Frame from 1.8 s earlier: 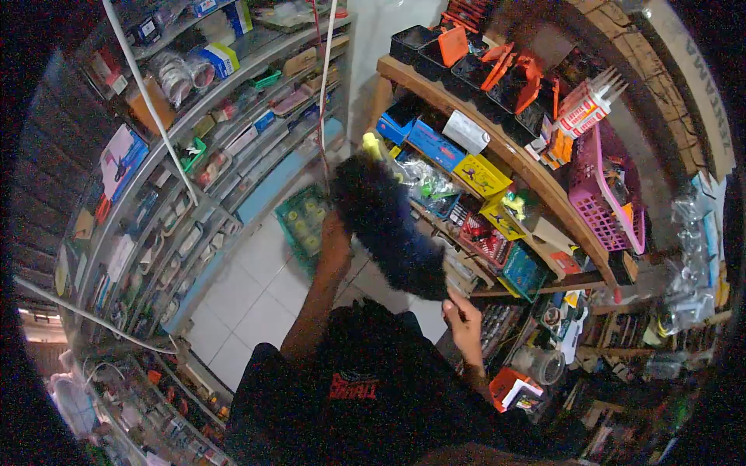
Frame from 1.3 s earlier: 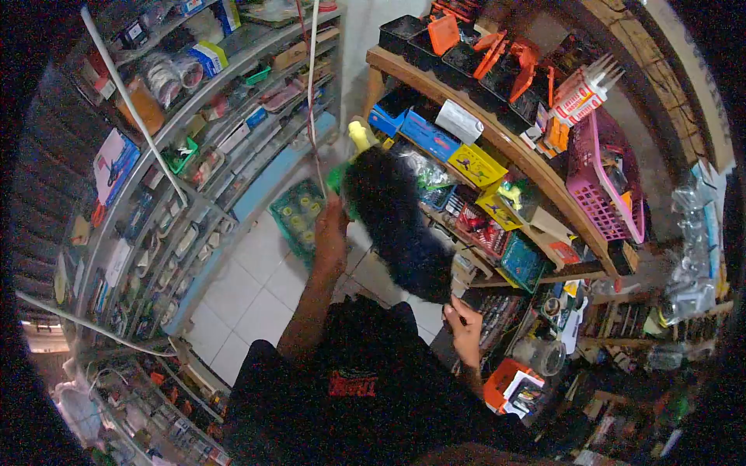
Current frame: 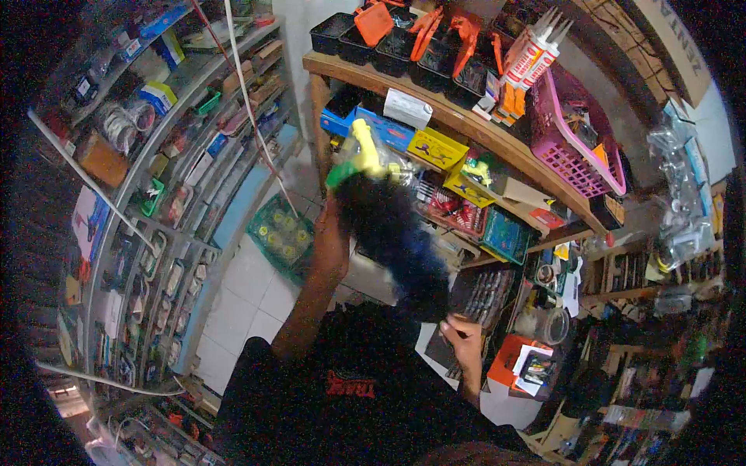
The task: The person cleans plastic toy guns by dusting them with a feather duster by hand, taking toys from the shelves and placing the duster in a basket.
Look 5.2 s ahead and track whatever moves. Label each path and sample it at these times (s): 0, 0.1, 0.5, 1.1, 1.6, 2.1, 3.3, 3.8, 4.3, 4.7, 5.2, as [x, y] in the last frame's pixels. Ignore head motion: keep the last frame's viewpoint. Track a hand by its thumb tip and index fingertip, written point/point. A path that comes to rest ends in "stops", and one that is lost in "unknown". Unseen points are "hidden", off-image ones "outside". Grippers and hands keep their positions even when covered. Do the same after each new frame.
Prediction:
black feather duster: [396, 242] [380, 245] [419, 227] [387, 219] [384, 224] [383, 225] [375, 228] [369, 230] [362, 217] [349, 229] [358, 230]
bagged green and yellow toy guns: [358, 157] [359, 157] [355, 164] [328, 178] [366, 148] hidden hidden [295, 231] [343, 256] [373, 189] [368, 180]
left hand: [339, 201]/[349, 189] [339, 209]/[347, 198] [328, 198]/[340, 198] [319, 212]/[326, 223] [339, 217]/[336, 205] [335, 229]/[329, 225] [322, 221]/[311, 227] [274, 200]/[291, 202] [360, 283]/[365, 273] [342, 250]/[352, 255] [346, 233]/[348, 244]
right hand: [443, 325]/[443, 329] [445, 323]/[445, 329] [448, 320]/[446, 329] [442, 305]/[442, 318] [449, 305]/[452, 311] [454, 301]/[457, 291] [448, 299]/[449, 294] [446, 298]/[448, 306] [430, 292]/[432, 305] [432, 292]/[433, 292] [442, 292]/[443, 286]

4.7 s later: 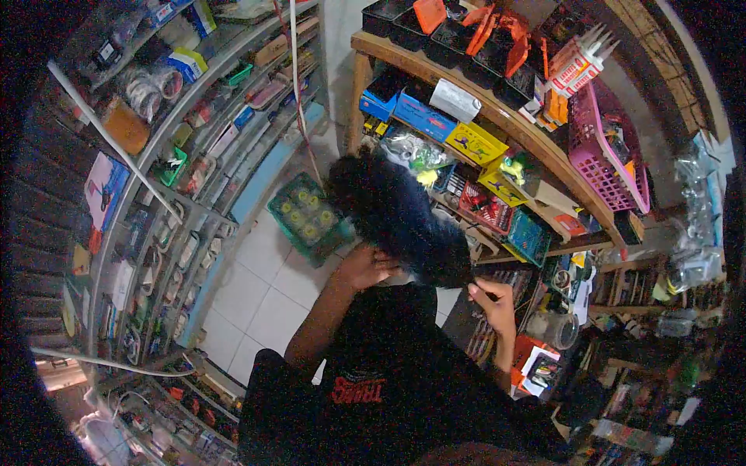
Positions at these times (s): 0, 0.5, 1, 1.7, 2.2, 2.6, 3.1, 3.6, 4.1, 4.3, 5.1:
black feather duster: [394, 217] [401, 217] [408, 221] [415, 217] [424, 217] [455, 202] [452, 204] [435, 212] [409, 225] [408, 227] [418, 216]
bagged green and yellow toy guns: [427, 178] [416, 168] [417, 166] [375, 232] [386, 234] [401, 206] [401, 205] [387, 204] [417, 166] [414, 166] [372, 228]
left hand: [389, 238]/[399, 243] [389, 220]/[391, 232] [390, 214]/[387, 229] [388, 224]/[385, 241] [401, 222]/[395, 240] [395, 228]/[389, 244] [396, 228]/[389, 245] [391, 224]/[385, 242] [386, 224]/[382, 241] stops
right hand: [471, 287]/[471, 287] [479, 288]/[479, 282] [487, 291]/[488, 283] [481, 291]/[480, 288] [487, 294]/[487, 290] [492, 298]/[492, 291] [489, 299]/[491, 292] [486, 298]/[488, 288] [483, 297]/[483, 288] stops

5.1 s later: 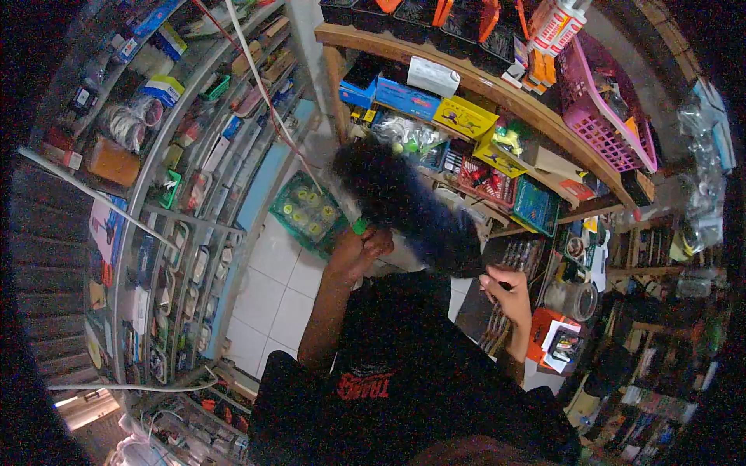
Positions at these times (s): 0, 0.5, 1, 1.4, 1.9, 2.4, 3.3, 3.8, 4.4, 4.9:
black feather duster: [406, 204] [389, 201] [385, 215] [433, 186] [405, 192] [405, 195] [434, 176] [422, 191] [450, 186] [453, 196]
bagged green and yellow toy guns: [359, 223] [409, 155] [414, 160] [373, 190] [365, 218] [361, 218] [378, 195] [373, 201] [393, 204] [402, 210]
left hand: [370, 217]/[368, 236] [389, 242]/[379, 250] [389, 224]/[387, 241] [366, 209]/[375, 222] [371, 217]/[376, 232] [380, 215]/[376, 233] [383, 221]/[383, 236] [384, 225]/[389, 230] [398, 246]/[410, 236] [408, 230]/[402, 251]
right hand: [483, 279]/[481, 276] [474, 276]/[473, 279] [479, 280]/[481, 283] [482, 283]/[482, 276] [478, 278]/[478, 276] [483, 274]/[483, 271] [482, 268]/[481, 268] [490, 274]/[488, 280] [493, 284]/[493, 289] [510, 289]/[508, 299]

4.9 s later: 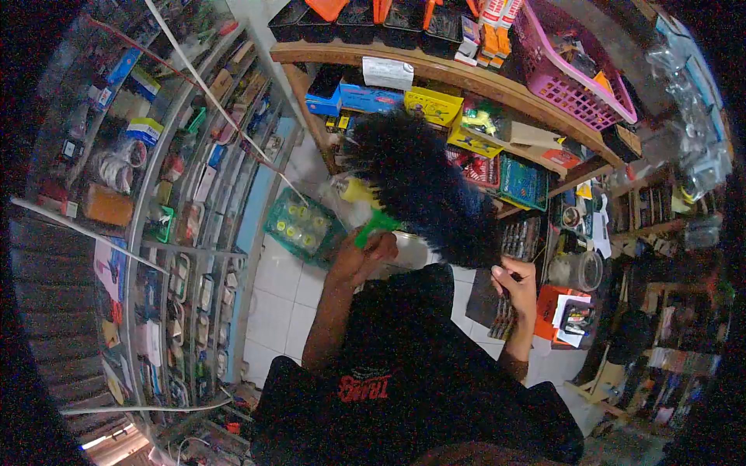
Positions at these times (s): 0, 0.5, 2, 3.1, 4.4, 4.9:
black feather duster: [420, 184] [401, 186] [384, 240] [413, 182] [395, 180] [392, 172]
bagged green and yellow toy guns: [366, 206] [356, 204] [368, 169] [358, 188] [353, 209] [359, 205]
left hand: [375, 224]/[374, 246] [365, 223]/[367, 243] [363, 216]/[374, 220] [367, 214]/[367, 234] [361, 215]/[363, 227] [377, 219]/[377, 234]
right hand: [494, 268]/[495, 279] [479, 264]/[479, 267] [480, 283]/[480, 277] [483, 260]/[485, 249] [478, 250]/[481, 256] [473, 242]/[478, 251]

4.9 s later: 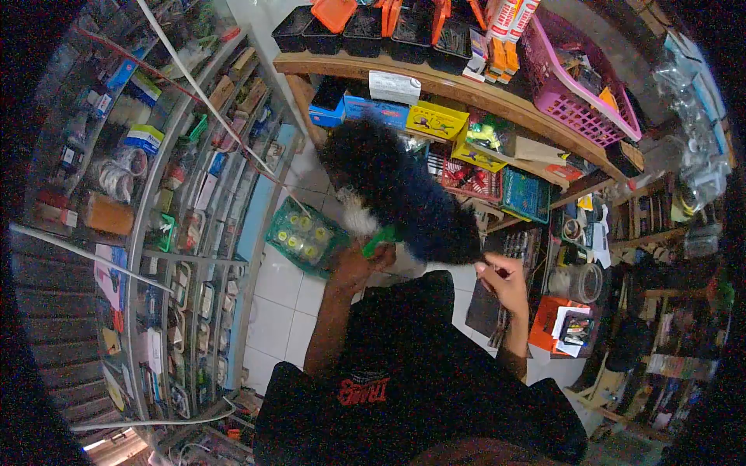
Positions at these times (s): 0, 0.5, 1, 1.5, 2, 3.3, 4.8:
black feather duster: [399, 192] [384, 222] [408, 218] [393, 230] [381, 240] [431, 196] [632, 98]
bagged green and yellow toy guns: [366, 227] [397, 170] [357, 236] [388, 169] [394, 188] [380, 215] [420, 236]
left hand: [385, 241]/[384, 256] [372, 233]/[383, 241] [368, 236]/[370, 248] [365, 233]/[382, 225] [382, 235]/[389, 241] [380, 241]/[387, 238] [387, 233]/[389, 227]
right hand: [478, 264]/[483, 272] [478, 272]/[487, 284] [483, 275]/[492, 291] [478, 282]/[486, 297] [472, 285]/[474, 287] [495, 273]/[496, 287] [651, 173]/[666, 170]

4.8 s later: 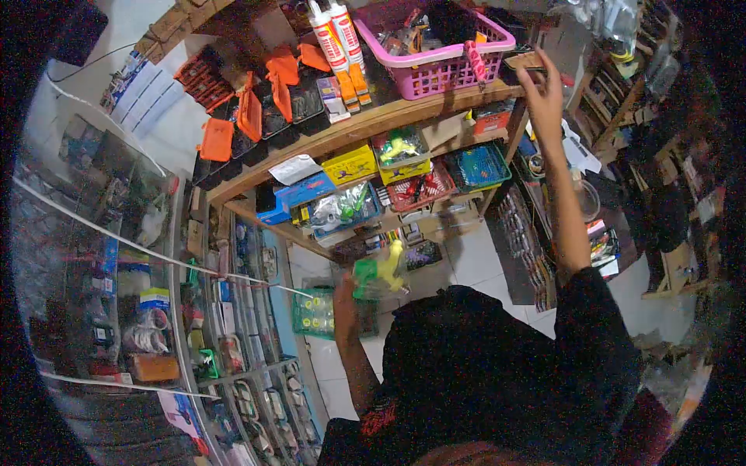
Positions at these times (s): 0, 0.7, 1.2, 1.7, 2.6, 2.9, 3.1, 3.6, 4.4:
bagged green and yellow toy guns: [380, 270] [442, 197] [390, 148] hidden hidden hidden hidden hidden hidden
left hand: [349, 284]/[353, 276] [397, 221]/[416, 220] [395, 288]/[410, 288] [390, 312]/[394, 309] [392, 313]/[401, 314] [392, 321]/[400, 322] [393, 325]/[402, 325] [394, 326]/[398, 323] [398, 289]/[402, 288]
right hand: [523, 69]/[538, 49] [451, 202]/[447, 193] [396, 125]/[392, 120] [405, 127]/[405, 126] [417, 179]/[417, 170] [411, 179]/[412, 170] [414, 180]/[414, 171] [443, 165]/[444, 162] [457, 222]/[458, 215]

